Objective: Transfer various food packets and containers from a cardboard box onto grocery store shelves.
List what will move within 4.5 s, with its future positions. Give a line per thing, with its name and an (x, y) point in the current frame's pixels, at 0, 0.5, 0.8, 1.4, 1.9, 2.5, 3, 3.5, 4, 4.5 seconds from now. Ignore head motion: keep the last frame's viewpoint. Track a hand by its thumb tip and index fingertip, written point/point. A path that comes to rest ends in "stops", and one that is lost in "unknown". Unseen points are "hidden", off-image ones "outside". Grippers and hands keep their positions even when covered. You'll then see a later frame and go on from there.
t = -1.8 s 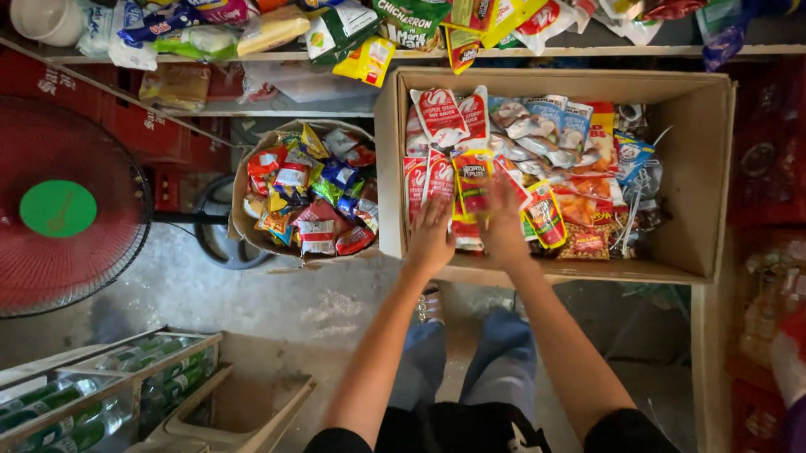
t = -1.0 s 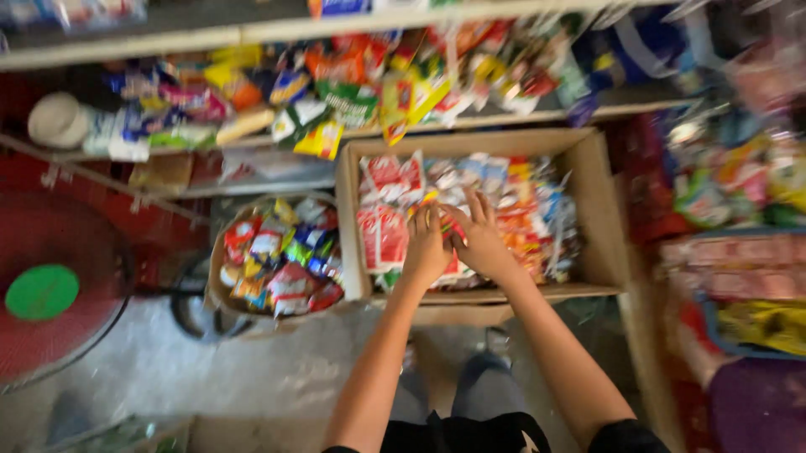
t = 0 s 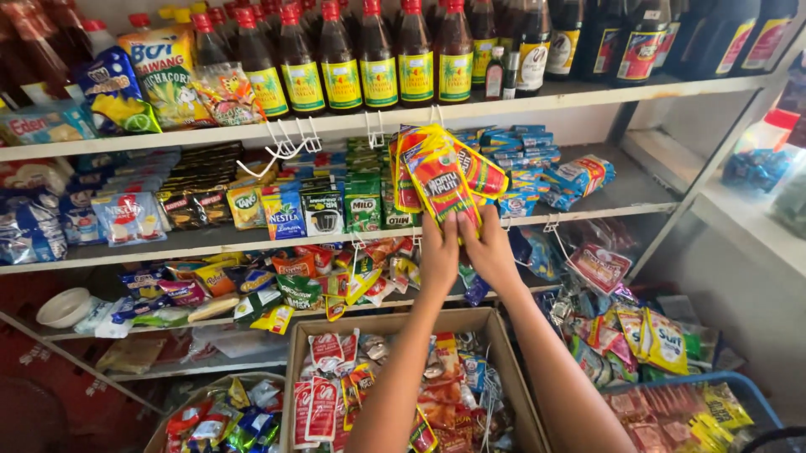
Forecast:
red and yellow Datu Puti pouch: hidden hidden hidden (385, 358) (392, 360) hidden hidden hidden hidden (402, 367)
red and yellow Datu Puti pouch: (442, 184) (425, 223) (381, 326) (363, 368) (366, 369) hidden hidden hidden hidden hidden
red and yellow Datu Puti pouch: hidden hidden hidden hidden hidden (449, 183) (446, 181) (447, 207) (379, 342) (371, 378)
left hand: (452, 214)/(446, 205) (431, 257)/(421, 239) (382, 346)/(379, 332) (360, 400)/(346, 380) (367, 415)/(357, 387) (441, 273)/(432, 237) (454, 210)/(443, 196) (450, 238)/(442, 223) (385, 370)/(381, 359) (367, 402)/(354, 392)
right hand: (463, 217)/(474, 213) (445, 259)/(454, 247) (393, 364)/(399, 346) (366, 398)/(377, 368) (372, 401)/(367, 376) (447, 268)/(448, 237) (457, 215)/(469, 198) (462, 242)/(468, 231) (390, 372)/(400, 360) (374, 401)/(386, 381)

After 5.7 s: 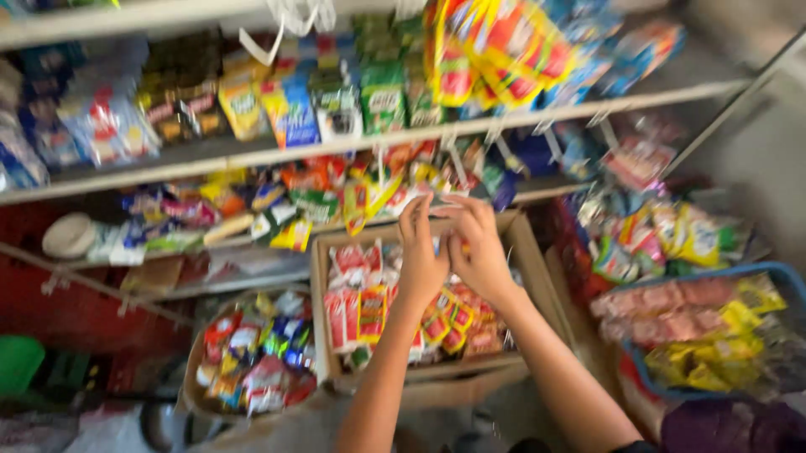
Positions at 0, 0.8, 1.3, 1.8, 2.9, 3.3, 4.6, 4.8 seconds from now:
red and yellow Datu Puti pouch: hidden (493, 77) (489, 116) (405, 290) (416, 291) hidden (419, 297) (419, 297)
red and yellow Datu Puti pouch: hidden hidden hidden hidden hidden hidden (520, 102) (487, 157)
left hand: (445, 234)/(429, 193) (507, 130)/(485, 104) (502, 179)/(479, 136) (411, 310)/(407, 298) (401, 350)/(386, 318) (412, 296)/(400, 269) (539, 149)/(509, 108) (499, 200)/(478, 163)
right hand: (454, 237)/(439, 209) (490, 126)/(541, 84) (479, 173)/(530, 118) (410, 325)/(415, 283) (410, 326)/(406, 303) (412, 296)/(406, 273) (519, 172)/(550, 143) (485, 223)/(511, 189)

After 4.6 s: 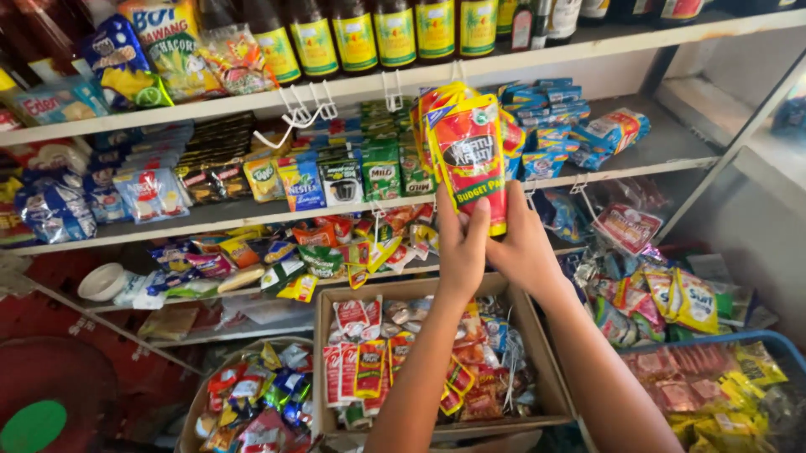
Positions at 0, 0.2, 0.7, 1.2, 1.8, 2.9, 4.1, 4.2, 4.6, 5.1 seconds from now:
red and yellow Datu Puti pouch: (402, 357) (402, 357) (402, 357) (410, 331) hidden hidden hidden hidden hidden hidden
red and yellow Datu Puti pouch: (470, 164) (448, 209) (393, 345) (393, 337) hidden hidden (425, 336) (425, 336) (428, 337) hidden
red and yellow Datu Puti pouch: hidden hidden hidden hidden hidden (458, 153) (399, 347) stops
left hand: (480, 201)/(457, 168) (455, 245)/(439, 213) (399, 368)/(396, 359) (389, 392)/(387, 363) (401, 366)/(385, 341) (471, 199)/(452, 180) (401, 368)/(391, 354) (396, 369)/(382, 349) (406, 394)/(399, 359) (401, 390)/(402, 366)
right hand: (465, 220)/(493, 197) (443, 265)/(467, 236) (396, 379)/(399, 364) (392, 384)/(384, 352) (396, 358)/(388, 338) (457, 185)/(487, 157) (401, 366)/(411, 350) (396, 358)/(408, 340) (401, 371)/(397, 344) (410, 375)/(408, 350)

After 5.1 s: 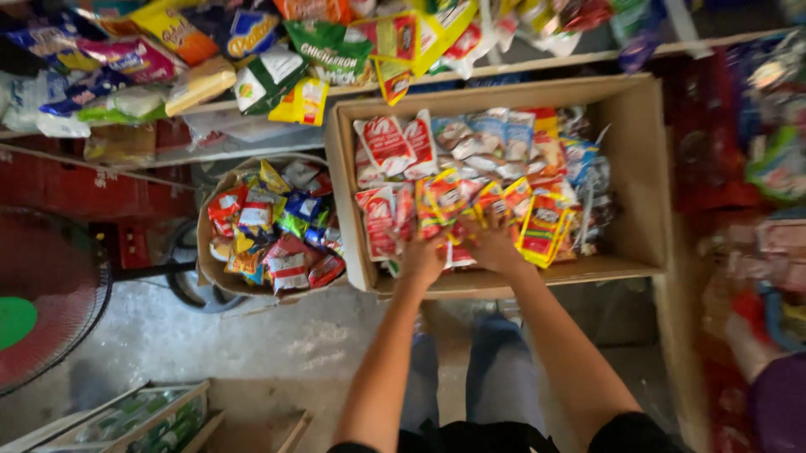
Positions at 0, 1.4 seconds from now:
left hand: (446, 260)/(447, 230) outside
right hand: (460, 246)/(458, 213) outside

